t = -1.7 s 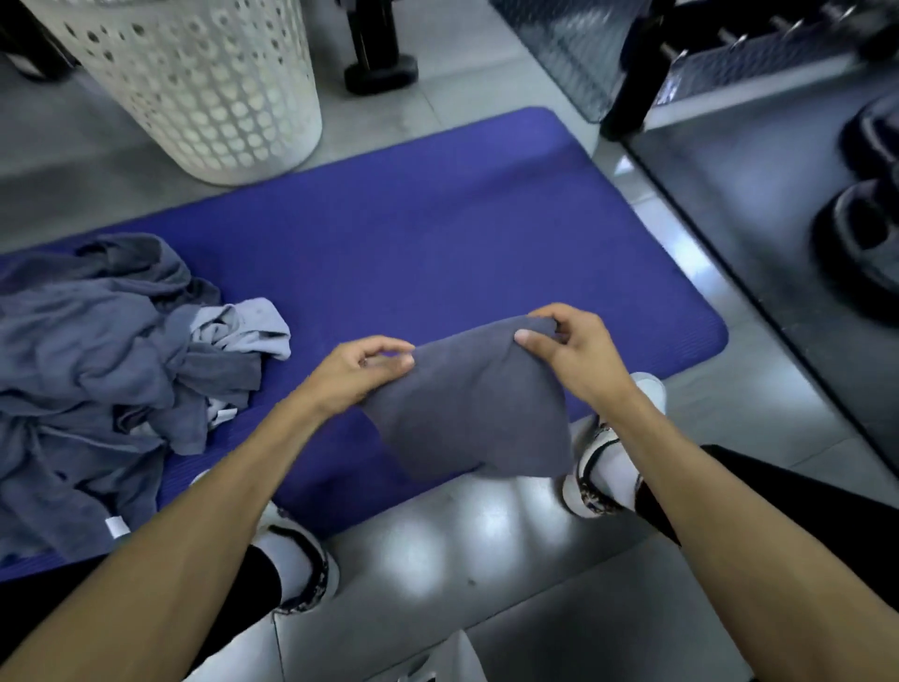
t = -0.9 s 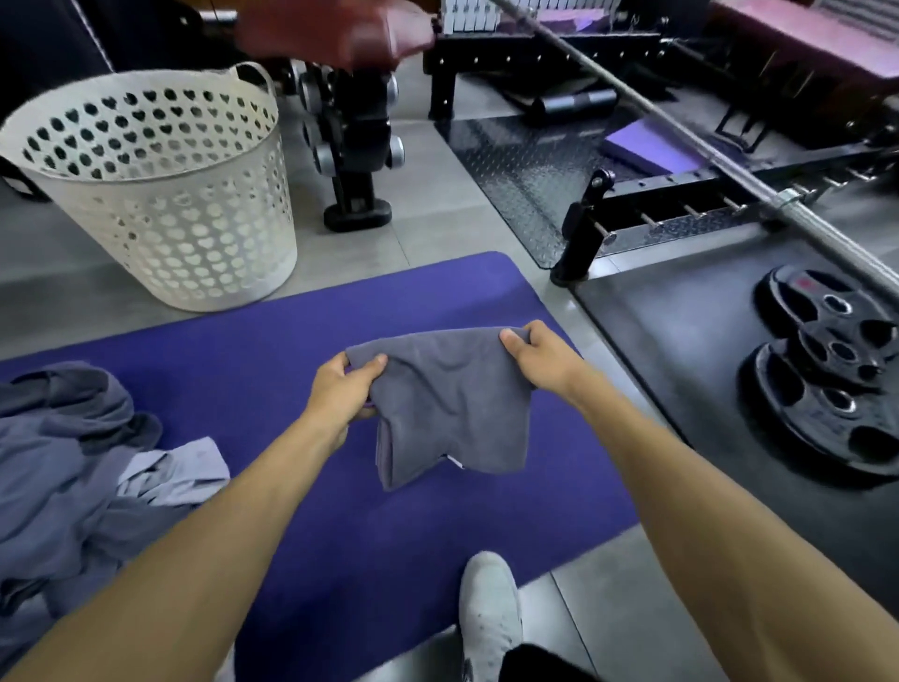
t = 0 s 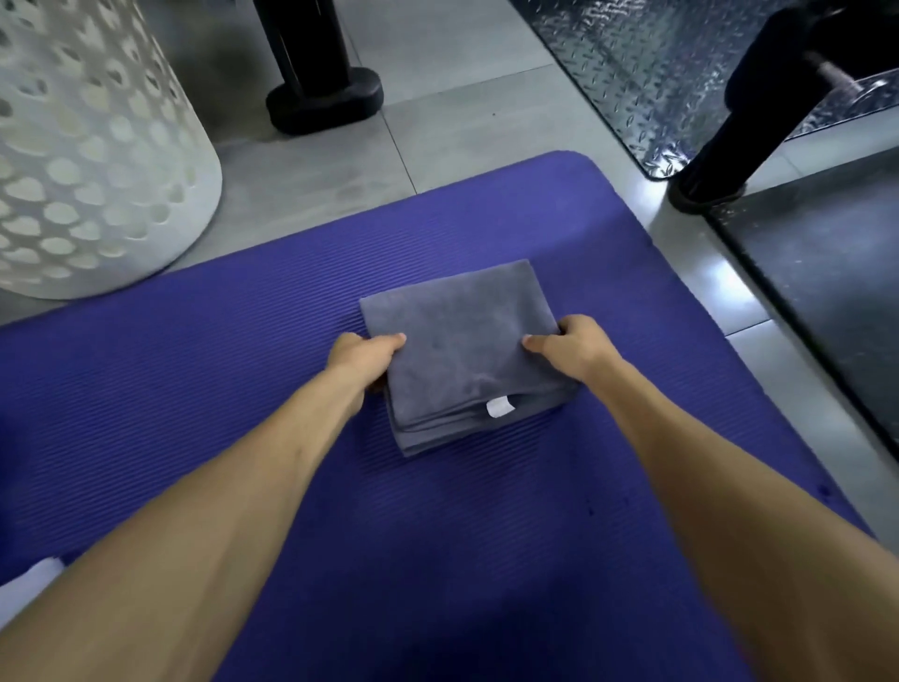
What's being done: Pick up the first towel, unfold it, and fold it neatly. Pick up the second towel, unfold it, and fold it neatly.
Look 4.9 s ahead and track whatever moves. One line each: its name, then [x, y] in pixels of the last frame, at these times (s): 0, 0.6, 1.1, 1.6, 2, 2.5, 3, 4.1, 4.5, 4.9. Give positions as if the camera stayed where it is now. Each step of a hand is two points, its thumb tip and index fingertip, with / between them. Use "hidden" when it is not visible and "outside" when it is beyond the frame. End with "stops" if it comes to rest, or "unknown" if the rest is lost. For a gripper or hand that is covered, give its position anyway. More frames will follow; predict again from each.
gray towel with white tag: [464, 352] [462, 314] [479, 316] stops
left hand: [405, 333]/[391, 348] [392, 337]/[373, 329] [97, 579]/[99, 576] outside outside outside outside unknown
right hand: [524, 336]/[542, 344] [552, 321]/[558, 310] [270, 541]/[268, 537] outside outside outside outside unknown

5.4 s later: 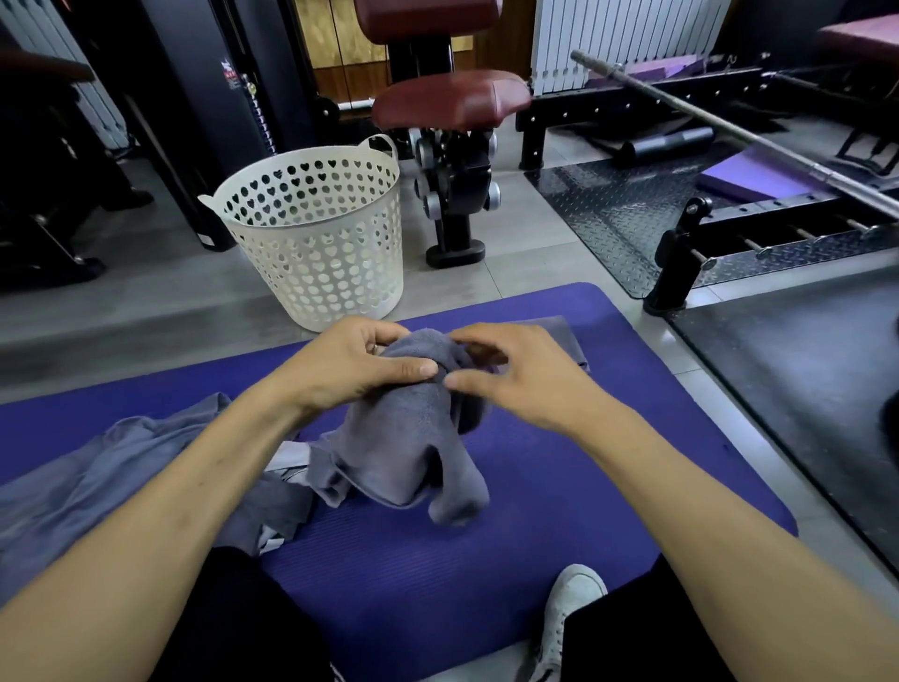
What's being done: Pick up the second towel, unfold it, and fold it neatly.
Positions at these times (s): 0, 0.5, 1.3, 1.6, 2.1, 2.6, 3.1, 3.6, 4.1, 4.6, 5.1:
gray towel with white logo: [407, 429] [489, 427] [435, 469] [457, 472] [472, 407] [450, 450] [433, 431] [413, 424] [390, 458] [379, 457] [391, 456]
left hand: [442, 376]/[436, 367] [430, 431]/[433, 408] [446, 357]/[444, 362] [410, 336]/[412, 341] [460, 409]/[447, 382] [424, 345]/[423, 353] [406, 320]/[411, 330] [374, 340]/[375, 340] [339, 344]/[339, 349] [338, 342]/[338, 347] [349, 342]/[347, 352]
right hand: [448, 375]/[445, 353] [532, 308]/[520, 309] [426, 422]/[444, 351] [412, 415]/[445, 368] [498, 301]/[492, 321] [507, 339]/[516, 360] [437, 359]/[442, 358] [447, 354]/[457, 359] [401, 450]/[399, 410] [391, 443]/[393, 428] [416, 388]/[406, 397]

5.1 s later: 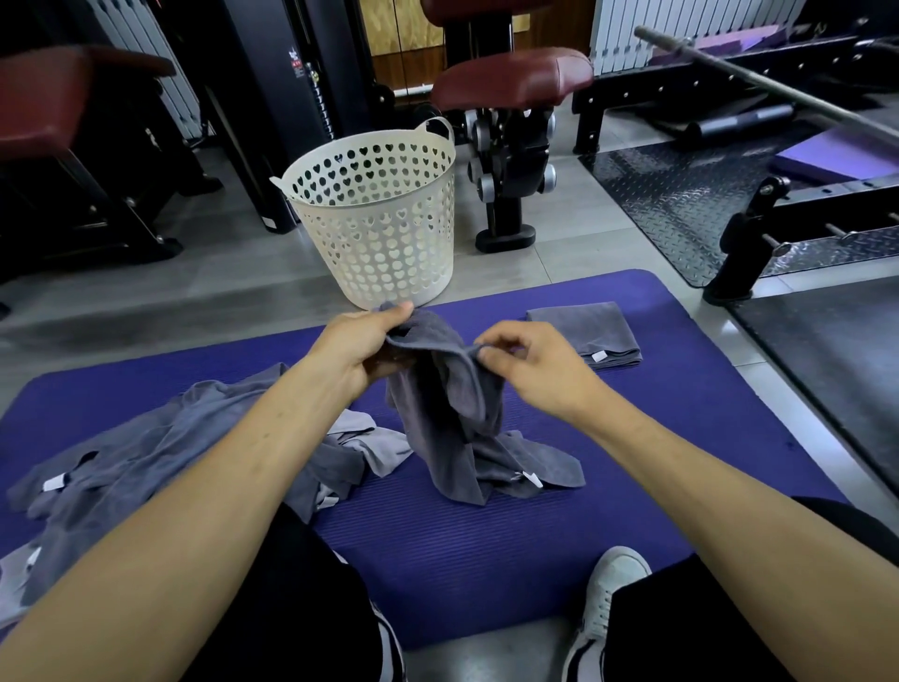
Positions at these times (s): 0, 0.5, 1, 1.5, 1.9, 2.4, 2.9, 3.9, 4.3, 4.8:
gray towel with white logo: [452, 415] [515, 434] [495, 431] [461, 429] [466, 427] [472, 426] [439, 417] [447, 436] [469, 431] [471, 152]
left hand: [415, 308]/[412, 317] [490, 351]/[494, 306] [464, 319]/[463, 327] [433, 322]/[431, 333] [437, 337]/[428, 326] [444, 325]/[461, 318] [381, 292]/[395, 272] [392, 339]/[401, 343] [396, 328]/[402, 344] outside
right hand: [478, 352]/[470, 359] [510, 301]/[509, 326] [531, 312]/[529, 319] [461, 400]/[455, 350] [483, 345]/[475, 342] [482, 351]/[490, 334] [490, 414]/[492, 375] [554, 336]/[543, 336] [584, 318]/[581, 329] outside

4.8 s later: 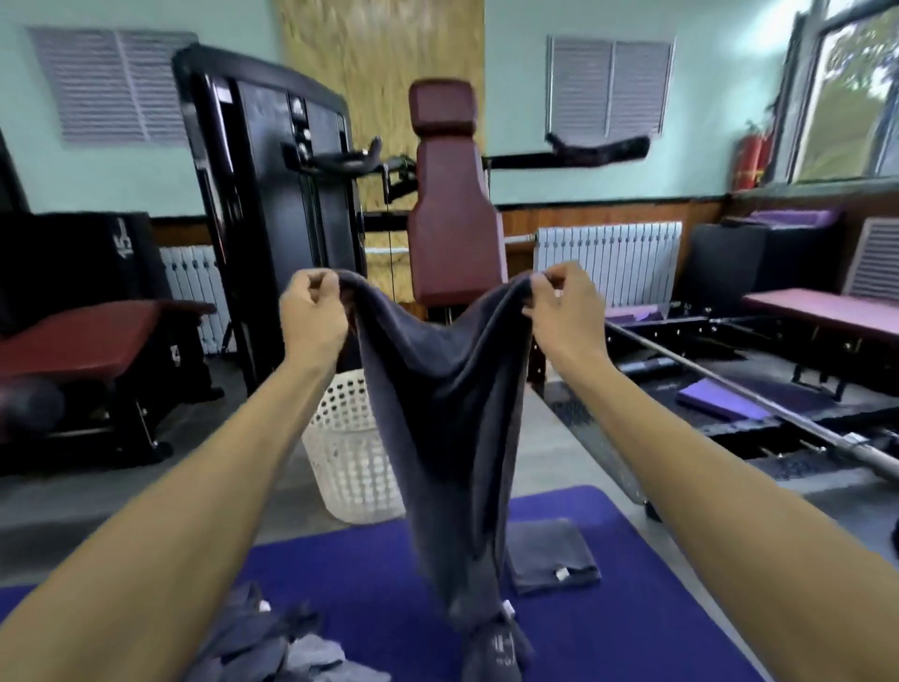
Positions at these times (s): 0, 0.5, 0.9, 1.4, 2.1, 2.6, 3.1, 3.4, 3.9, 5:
gray towel with white logo: [449, 450] [455, 376] [431, 365] [435, 317] [432, 366] [457, 614] outside outside outside outside
left hand: [327, 276]/[336, 279] [288, 68]/[297, 78] [316, 132]/[326, 136] [339, 146]/[345, 149] [341, 192]/[350, 199] [370, 344]/[380, 353] [417, 593]/[420, 603] [411, 659]/[408, 661] outside [458, 673]/[459, 675]
right hand: [536, 272]/[536, 285] [555, 35]/[551, 47] [529, 110]/[524, 116] [491, 131]/[488, 137] [501, 166]/[501, 176] [533, 327]/[537, 337] [521, 595]/[528, 609] [511, 634]/[516, 647] [475, 658]/[478, 667] [518, 641]/[520, 643]

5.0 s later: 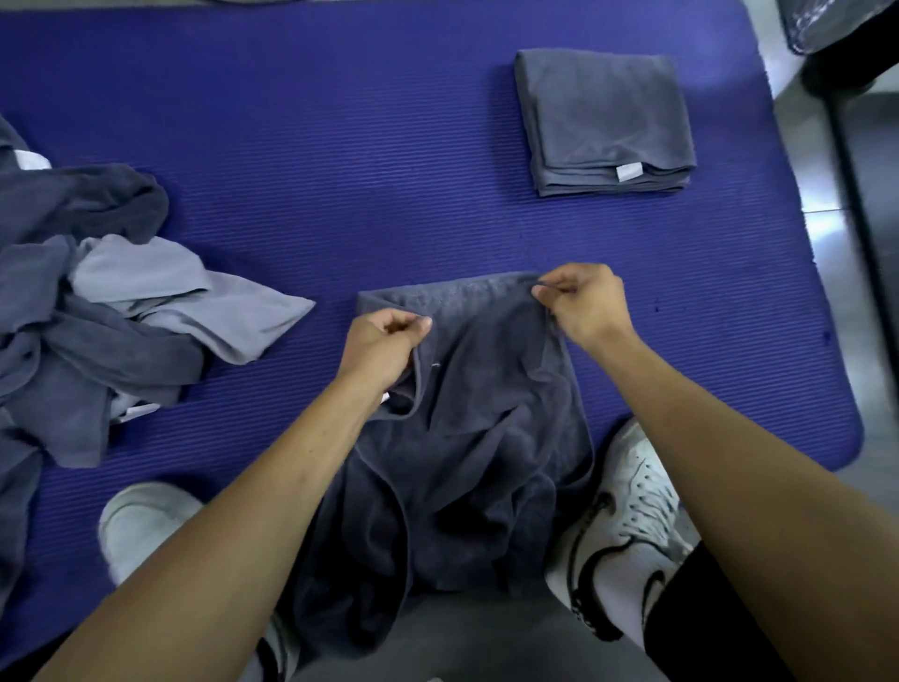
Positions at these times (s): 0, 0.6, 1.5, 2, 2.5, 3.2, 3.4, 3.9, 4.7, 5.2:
gray towel with white logo: [457, 443] [462, 438] [457, 436] [465, 492] [577, 394] [456, 413] outside [466, 506] [455, 445] [451, 416]
left hand: [428, 320]/[429, 326] [426, 333]/[421, 334] [409, 364]/[388, 383] [304, 374]/[284, 388] unknown
right hand: [536, 285]/[538, 286] [542, 277]/[545, 282] [549, 284]/[557, 285] [633, 321]/[622, 327] outside unknown

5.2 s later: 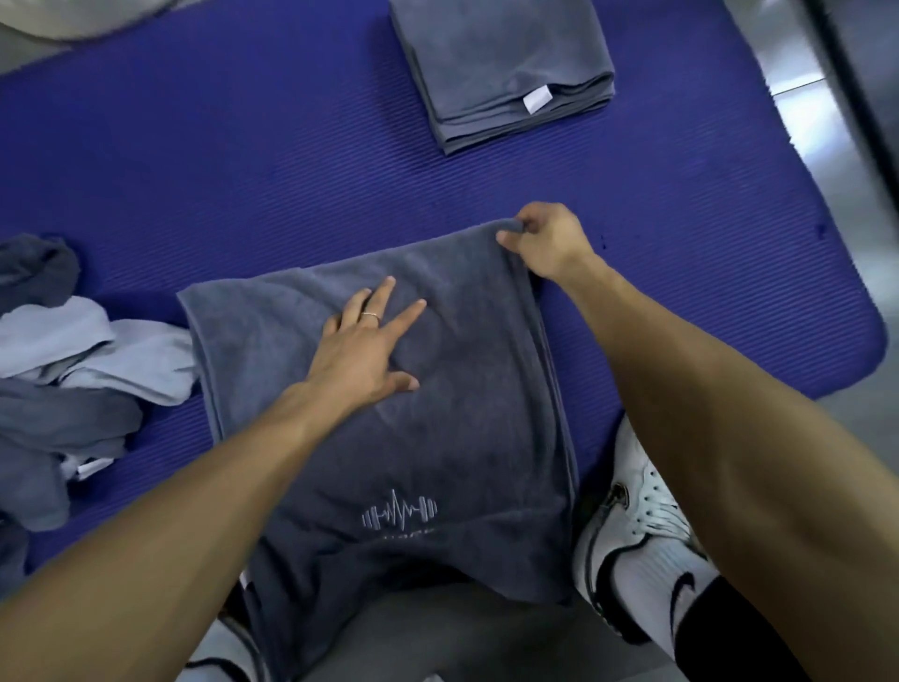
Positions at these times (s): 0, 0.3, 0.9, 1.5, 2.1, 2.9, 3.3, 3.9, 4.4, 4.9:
gray towel with white logo: [393, 415] [395, 416] [387, 430] [346, 464] [371, 451] [371, 502] [367, 522] [358, 518] [359, 514] [353, 454]
left hand: [420, 380]/[422, 294] [418, 376]/[420, 295] [205, 298]/[192, 283] [248, 376]/[260, 361] [440, 609]/[453, 605] [547, 664]/[547, 636] [545, 666]/[552, 671] [536, 653]/[548, 639] [527, 647]/[535, 631] [303, 655]/[316, 661]
right hand: [502, 235]/[516, 239] [515, 223]/[535, 211] [325, 296]/[326, 299] [397, 407]/[394, 412] [572, 597]/[580, 626] [575, 635]/[555, 592] [576, 668]/[544, 602] [589, 645]/[564, 604] [579, 647]/[571, 607] [436, 625]/[424, 604]

